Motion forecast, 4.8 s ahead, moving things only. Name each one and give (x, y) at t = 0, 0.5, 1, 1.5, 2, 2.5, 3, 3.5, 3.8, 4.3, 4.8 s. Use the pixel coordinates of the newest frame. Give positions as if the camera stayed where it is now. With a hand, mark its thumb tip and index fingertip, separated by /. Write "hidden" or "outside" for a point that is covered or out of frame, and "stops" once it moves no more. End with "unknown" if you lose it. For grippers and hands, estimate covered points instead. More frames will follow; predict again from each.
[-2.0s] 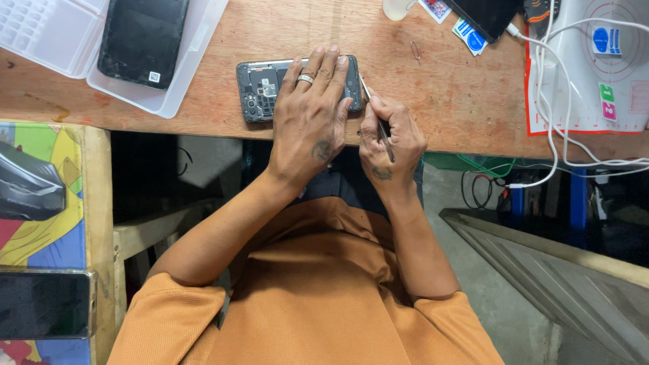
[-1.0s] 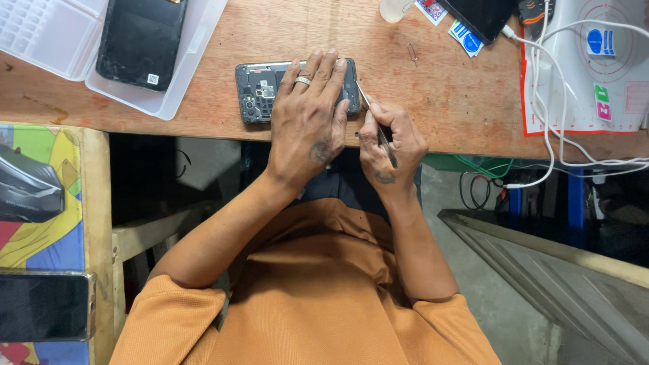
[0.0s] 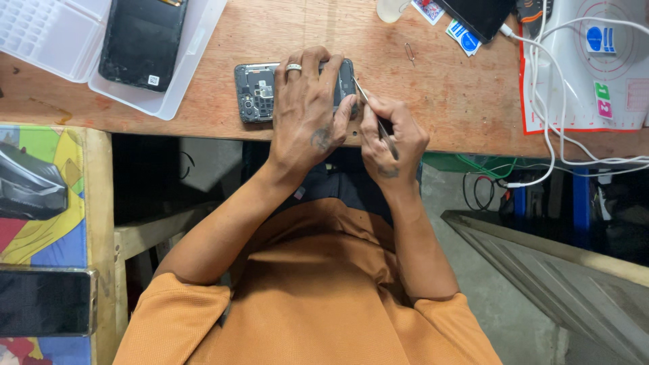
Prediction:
metal tweezers: (376, 118) (379, 119) (373, 113) (371, 110) (371, 108) (377, 117) (378, 109) (421, 148) (445, 143) (397, 137) (376, 121)
left hand: (352, 99)/(339, 54) (352, 100)/(337, 54) (351, 99)/(337, 52) (350, 98)/(337, 53) (350, 101)/(338, 54) (349, 102)/(336, 56) (349, 106)/(338, 58) (373, 130)/(355, 137) (383, 178)/(345, 178) (340, 114)/(336, 72) (341, 119)/(338, 65)
right hand: (371, 105)/(372, 101) (374, 106)/(374, 106) (369, 103)/(372, 100) (365, 101)/(368, 97) (366, 98)/(368, 93) (371, 101)/(371, 102) (371, 96)/(371, 97) (409, 143)/(410, 143) (439, 136)/(442, 132) (389, 127)/(392, 122) (368, 115)/(374, 108)

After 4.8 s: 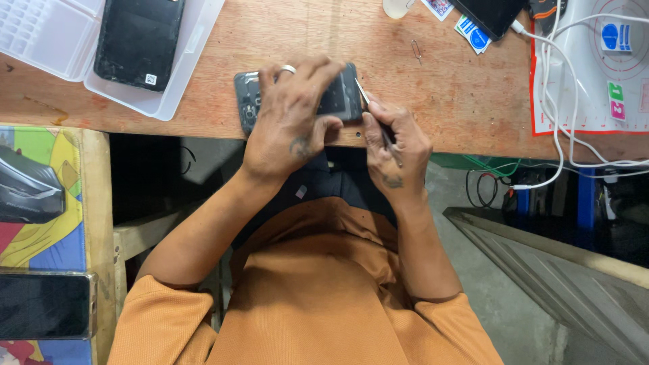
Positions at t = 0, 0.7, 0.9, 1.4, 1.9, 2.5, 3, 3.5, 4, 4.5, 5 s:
dark gray smartphone with exposed internals: (298, 98) (301, 99) (300, 98) (301, 101) (294, 96) (296, 83) (277, 73) (261, 9) (261, 14) (260, 19) (279, 50)
metal tweezers: (378, 122) (379, 121) (375, 101) (373, 109) (401, 138) (410, 87) (403, 97) (381, 68) (357, 35) (379, 63) (310, 211)
left hand: (343, 119)/(339, 63) (346, 133)/(332, 69) (344, 133)/(333, 70) (340, 131)/(333, 69) (340, 135)/(346, 93) (335, 157)/(313, 52) (337, 108)/(272, 47) (326, 43)/outside unknown
right hand: (370, 115)/(376, 107) (347, 127)/(358, 123) (344, 101)/(355, 98) (343, 113)/(354, 107) (375, 134)/(377, 128) (367, 109)/(381, 81) (371, 112)/(377, 84) (319, 143)/(313, 117) (319, 70)/(323, 30) (340, 95)/(333, 78) (304, 229)/(280, 218)

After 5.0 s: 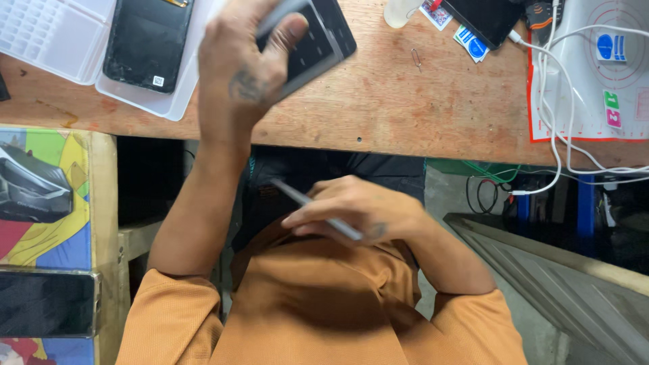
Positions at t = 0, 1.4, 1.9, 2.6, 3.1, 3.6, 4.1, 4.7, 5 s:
dark gray smartphone with exposed internals: (289, 53) (311, 80) (311, 79) (300, 89) (300, 89) (298, 89) (300, 97) (302, 105) (302, 105)
metal tweezers: (316, 210) (389, 147) (386, 162) (393, 154) (376, 159) (366, 156) (393, 145) (378, 146) (389, 138)
left hand: (307, 21)/(295, 12) (340, 123)/(337, 80) (344, 124)/(341, 79) (346, 123)/(339, 91) (347, 121)/(341, 87) (346, 123)/(340, 88) (353, 129)/(340, 86) (364, 134)/(338, 85) (363, 135)/(339, 87)
right hand: (311, 227)/(287, 217) (384, 144)/(382, 128) (377, 152)/(377, 141) (379, 145)/(379, 129) (367, 147)/(368, 139) (363, 146)/(362, 134) (382, 128)/(382, 124) (370, 130)/(372, 126) (379, 124)/(379, 119)

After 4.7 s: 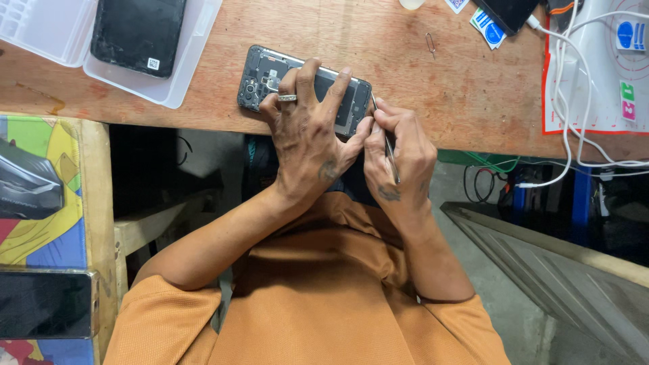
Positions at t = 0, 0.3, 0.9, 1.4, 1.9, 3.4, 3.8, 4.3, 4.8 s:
dark gray smartphone with exposed internals: (305, 90) (305, 90) (303, 92) (304, 94) (302, 77) (302, 73) stops
metal tweezers: (385, 139) (397, 131) (391, 124) (415, 97) (410, 138) (399, 148) (399, 150) (389, 145) (388, 148)
left hand: (370, 124)/(346, 70) (369, 126)/(346, 72) (376, 125)/(342, 70) (374, 125)/(343, 70) (345, 134)/(345, 77) (344, 127)/(350, 84) unknown
right hand: (378, 122)/(381, 117) (387, 115)/(388, 110) (383, 104)/(380, 96) (397, 86)/(394, 81) (400, 126)/(398, 124) (385, 131)/(383, 130) (389, 135)/(388, 135) (376, 133)/(378, 134) (383, 134)/(386, 140)

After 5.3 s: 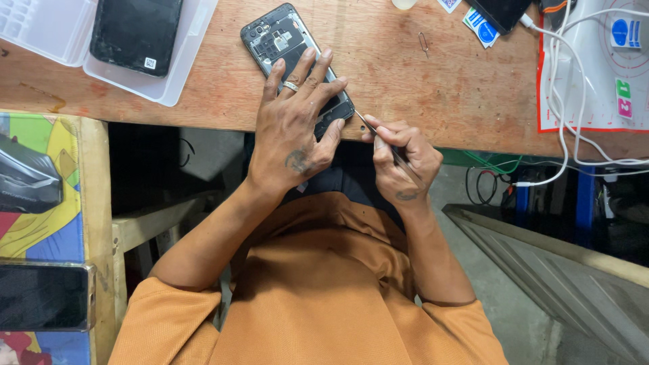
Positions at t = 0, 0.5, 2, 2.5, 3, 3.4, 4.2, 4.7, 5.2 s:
metal tweezers: (387, 146) (386, 135) (386, 145) (385, 140) (390, 148) (370, 151) (365, 176) (382, 152) (383, 143)
left hand: (339, 125)/(343, 82) (339, 126)/(343, 84) (338, 126)/(343, 84) (337, 125)/(341, 84) (337, 126)/(338, 74) (337, 125)/(337, 75) (338, 125)/(338, 76) (337, 127)/(337, 74) (334, 128)/(326, 77)
right hand: (379, 131)/(380, 133) (379, 127)/(379, 128) (376, 130)/(378, 131) (376, 127)/(376, 129) (379, 130)/(379, 131) (361, 132)/(367, 136) (359, 147)/(356, 137) (361, 127)/(358, 119) (362, 124)/(358, 112)

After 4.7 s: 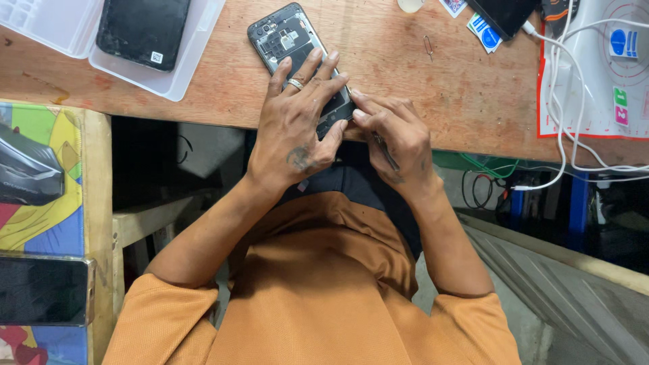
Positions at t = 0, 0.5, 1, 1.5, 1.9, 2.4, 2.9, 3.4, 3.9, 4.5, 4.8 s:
metal tweezers: (385, 151) (387, 143) (390, 140) (389, 149) (388, 138) (370, 145) (377, 140) (372, 134) (364, 120) (367, 121) (359, 75)
left hand: (342, 126)/(343, 74) (339, 127)/(332, 76) (343, 125)/(332, 91) (342, 129)/(331, 95) (334, 131)/(329, 91) (324, 94)/(322, 54) (323, 93)/(324, 53) (322, 94)/(326, 53) (323, 94)/(329, 56) stops
right hand: (365, 126)/(364, 118) (366, 123)/(363, 112) (365, 118)/(367, 108) (368, 128)/(368, 118) (359, 114)/(356, 100) (360, 128)/(370, 118) (361, 118)/(366, 115) (358, 115)/(365, 112) (354, 103)/(360, 102) (356, 98)/(360, 99) (350, 56)/(354, 60)

